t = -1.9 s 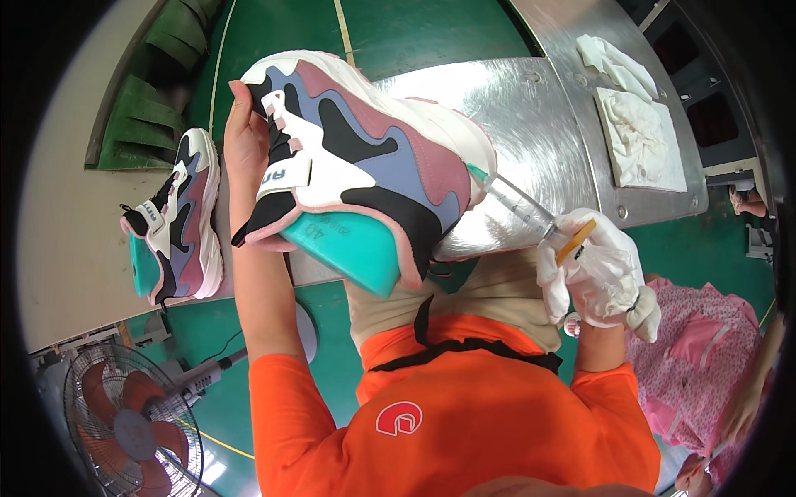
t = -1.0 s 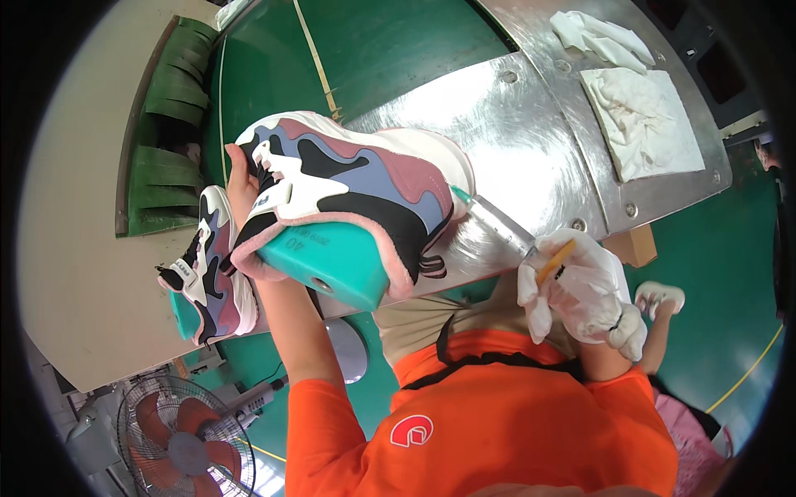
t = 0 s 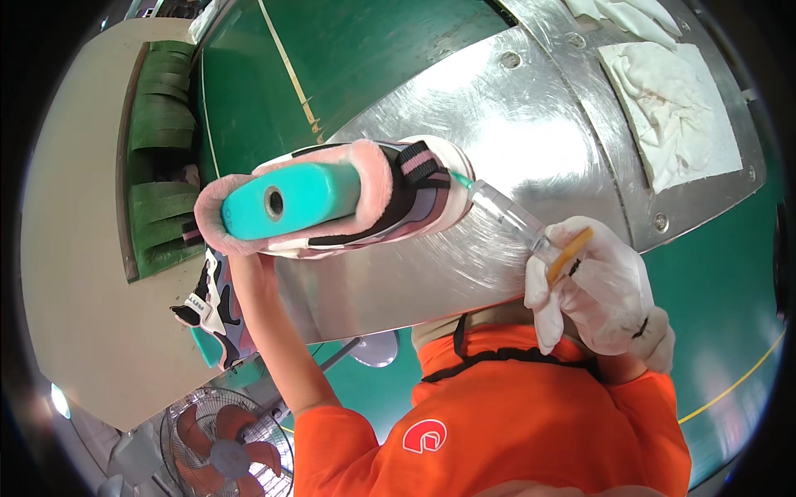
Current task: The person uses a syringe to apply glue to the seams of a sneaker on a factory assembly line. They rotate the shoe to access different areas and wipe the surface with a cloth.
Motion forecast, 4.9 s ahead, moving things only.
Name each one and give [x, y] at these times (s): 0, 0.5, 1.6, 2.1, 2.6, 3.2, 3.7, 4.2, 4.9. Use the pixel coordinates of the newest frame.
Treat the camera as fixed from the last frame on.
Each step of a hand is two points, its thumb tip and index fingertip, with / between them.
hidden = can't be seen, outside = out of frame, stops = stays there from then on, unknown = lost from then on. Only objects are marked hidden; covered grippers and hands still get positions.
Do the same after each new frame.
white, pink and black sneaker on a teal last: [336, 199] [353, 236] [374, 254] [404, 289] [421, 290] [372, 279] [332, 249] [249, 414] [336, 225]
glue syringe with a green tip: [532, 236] [517, 236] [513, 242] [506, 280] [507, 303] [563, 206] [546, 131] [555, 119] [508, 151]
left hand: [249, 219]/[246, 205] [278, 306]/[291, 289] [324, 348]/[346, 326] [419, 392]/[426, 344] [441, 392]/[449, 345] [376, 375]/[398, 330] [305, 297]/[277, 294] [297, 452]/[275, 424] [349, 250]/[288, 190]
right hand: [588, 284]/[543, 228] [588, 344]/[524, 231] [615, 386]/[515, 212] [603, 429]/[506, 219] [542, 374]/[509, 271] [535, 384]/[578, 168] [519, 195]/[543, 92] [530, 170]/[542, 86] [485, 228]/[507, 104]

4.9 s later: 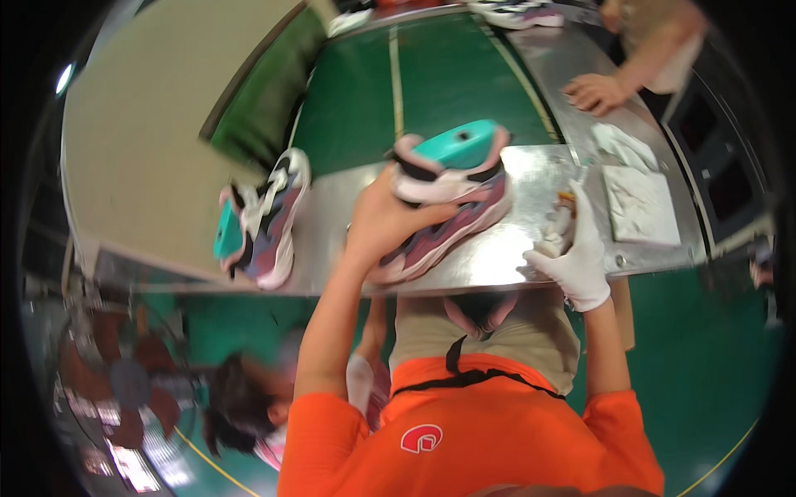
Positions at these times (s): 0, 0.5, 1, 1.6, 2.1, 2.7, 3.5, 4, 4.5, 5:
white, pink and black sneaker on a teal last: [442, 205] [422, 218] [421, 231] [439, 227] [450, 226] [450, 225] [444, 226] [442, 219] [445, 196] [421, 89]
glue syringe with a green tip: [566, 209] [586, 188] [568, 178] [646, 220] [577, 258] [566, 251] [577, 195] [588, 203] [601, 209] [612, 221]
left hand: [458, 216]/[424, 163] [400, 256]/[357, 205] [398, 261]/[366, 219] [422, 238]/[405, 203] [429, 246]/[403, 204] [436, 248]/[403, 205] [432, 245]/[400, 195] [428, 220]/[410, 193] [426, 185]/[415, 170] [433, 73]/[410, 68]
right hand: [534, 253]/[574, 185] [544, 267]/[577, 166] [547, 261]/[523, 178] [615, 269]/[649, 202] [601, 313]/[575, 259] [602, 320]/[559, 252] [532, 274]/[575, 192] [543, 283]/[584, 196] [556, 266]/[609, 187] [559, 261]/[609, 211]

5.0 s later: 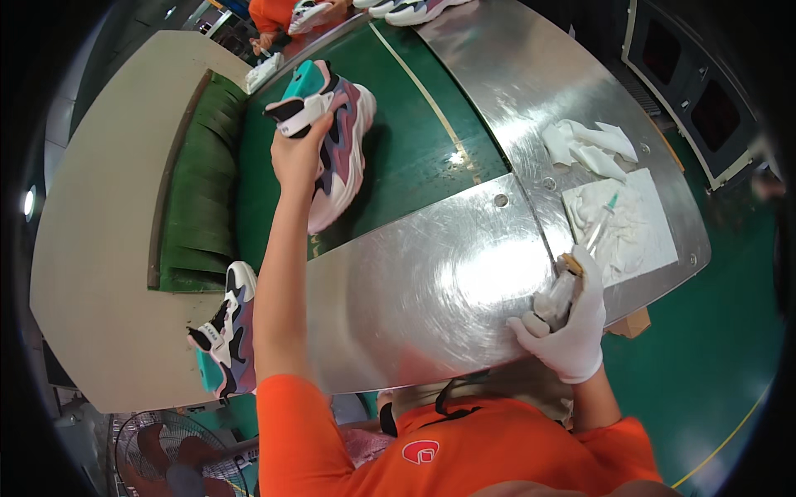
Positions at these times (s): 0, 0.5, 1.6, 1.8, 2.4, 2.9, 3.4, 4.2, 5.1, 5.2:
glue syringe with a green tip: [578, 258] [585, 252] [605, 172] [629, 169] [608, 262] [603, 243] [592, 263] [595, 223] [584, 222] [582, 227]
left hand: [330, 122]/[309, 121] [384, 206]/[371, 190] [563, 179]/[560, 150] [581, 174]/[590, 148] [535, 147]/[524, 114] [483, 128]/[467, 104] [529, 141]/[510, 96] [352, 392]/[361, 391] [333, 403]/[340, 399] [328, 402]/[334, 397]
right hand: [520, 319]/[572, 250] [531, 314]/[586, 243] [655, 159]/[617, 153] [683, 163]/[656, 158] [591, 306]/[617, 234] [579, 289]/[608, 225] [561, 314]/[608, 240] [565, 241]/[591, 196] [558, 255]/[581, 198] [557, 260]/[586, 200]

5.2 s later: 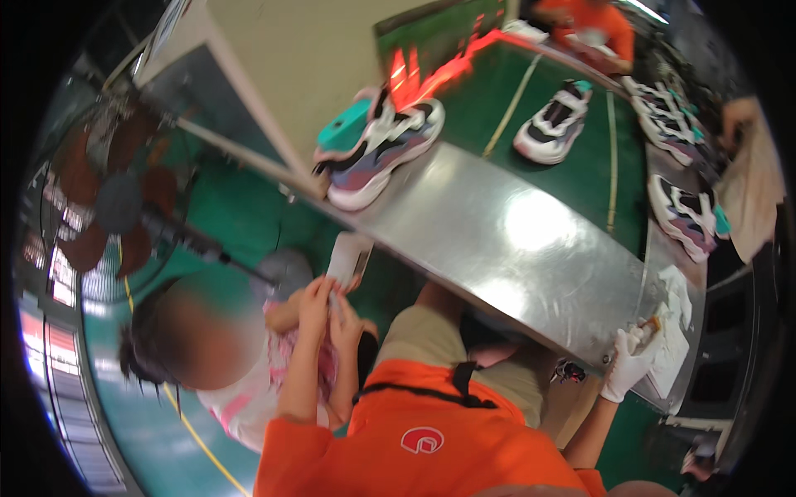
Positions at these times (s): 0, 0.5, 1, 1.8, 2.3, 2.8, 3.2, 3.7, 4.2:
glue syringe with a green tip: [648, 328] [630, 329] [630, 337] [630, 337] [635, 333] [619, 320] [611, 313] [617, 306] [620, 319]
white, pink and black sneaker on a teal last: [684, 216] [684, 216] [684, 216] [684, 216] [684, 216] [684, 216] [684, 216] [684, 216] [680, 198]
left hand: [327, 279]/[334, 280] [326, 269]/[333, 270] [362, 288]/[367, 287] [350, 289]/[351, 289] [344, 302]/[338, 302] [356, 309]/[347, 310] [408, 331]/[405, 320] [627, 160]/[607, 163] [643, 164]/[636, 179]
right hand: [619, 334]/[657, 318] [603, 338]/[648, 315] [382, 325]/[381, 290] [378, 320]/[375, 299] [630, 338]/[652, 326] [605, 334]/[632, 301] [585, 329]/[623, 303] [589, 323]/[623, 301] [616, 320]/[613, 317]

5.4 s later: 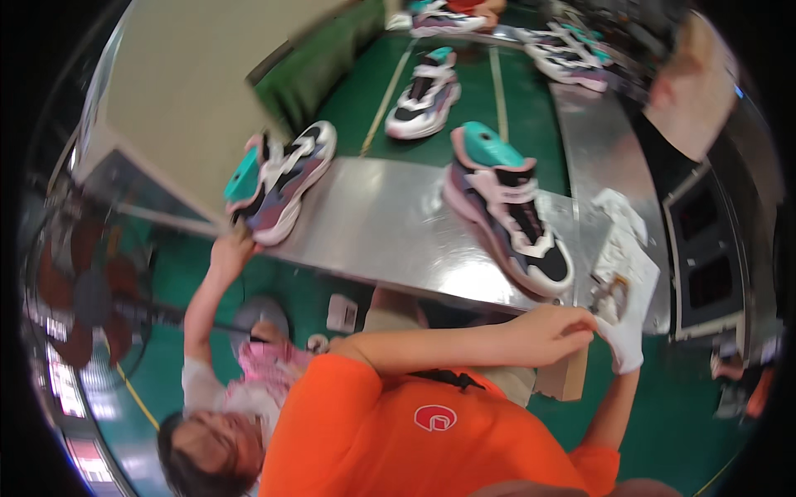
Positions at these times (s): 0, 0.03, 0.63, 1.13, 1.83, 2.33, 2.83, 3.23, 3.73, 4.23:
glue syringe with a green tip: [614, 288] [626, 297] [629, 278] [603, 255] [514, 202] [505, 191] [512, 196] [514, 192] [529, 198] [547, 206]
white, pink and black sneaker on a teal last: [507, 217] [507, 217] [515, 216] [474, 241] [453, 225] [457, 227] [454, 228] [454, 229] [460, 231] [463, 232]
left hand: [584, 339]/[591, 328] [579, 338]/[589, 323] [483, 214]/[510, 179] [445, 285]/[455, 273] [462, 272]/[470, 259] [464, 277]/[471, 264] [458, 273]/[469, 266] stops
right hand: [592, 320]/[618, 276] [596, 324]/[623, 279] [606, 316]/[627, 269] [642, 288]/[607, 257] [572, 191]/[525, 206] [547, 163]/[511, 205] [532, 184]/[516, 193] [540, 164]/[514, 203] [568, 167]/[534, 213] [587, 182]/[553, 219]

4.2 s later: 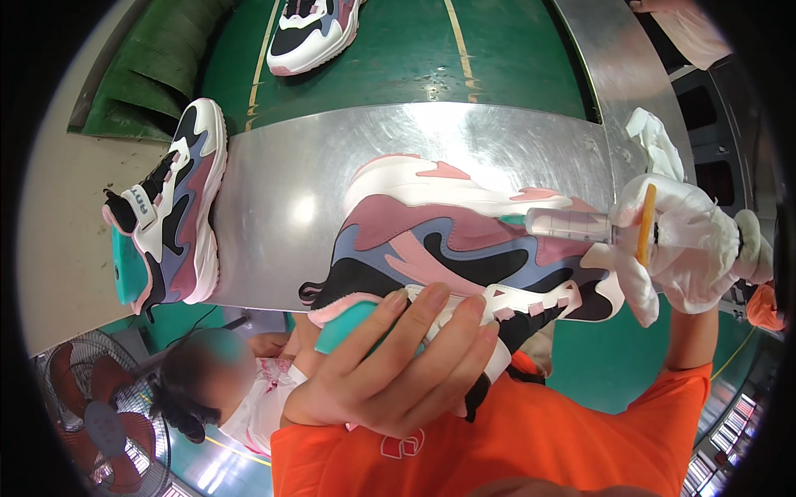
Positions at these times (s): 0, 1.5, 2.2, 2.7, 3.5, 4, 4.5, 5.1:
glue syringe with a green tip: [618, 229] [675, 261] [676, 269] [660, 282] [628, 298] [651, 309] [660, 330] [619, 302]
white, pink and black sneaker on a teal last: [458, 251] [493, 258] [504, 260] [502, 273] [512, 271] [517, 273] [527, 273] [556, 229]
left hand: [458, 331]/[476, 330] [439, 326]/[465, 313] [438, 331]/[456, 306] [460, 360]/[454, 332] [486, 350]/[470, 340] [489, 348]/[481, 337] [494, 347]/[492, 327] [510, 297]/[510, 219]
right hand: [718, 253]/[614, 230] [748, 291]/[661, 250] [744, 295]/[668, 259] [715, 308]/[666, 270] [666, 333]/[638, 294] [684, 367]/[651, 316] [673, 382]/[647, 313] [611, 409]/[615, 344]

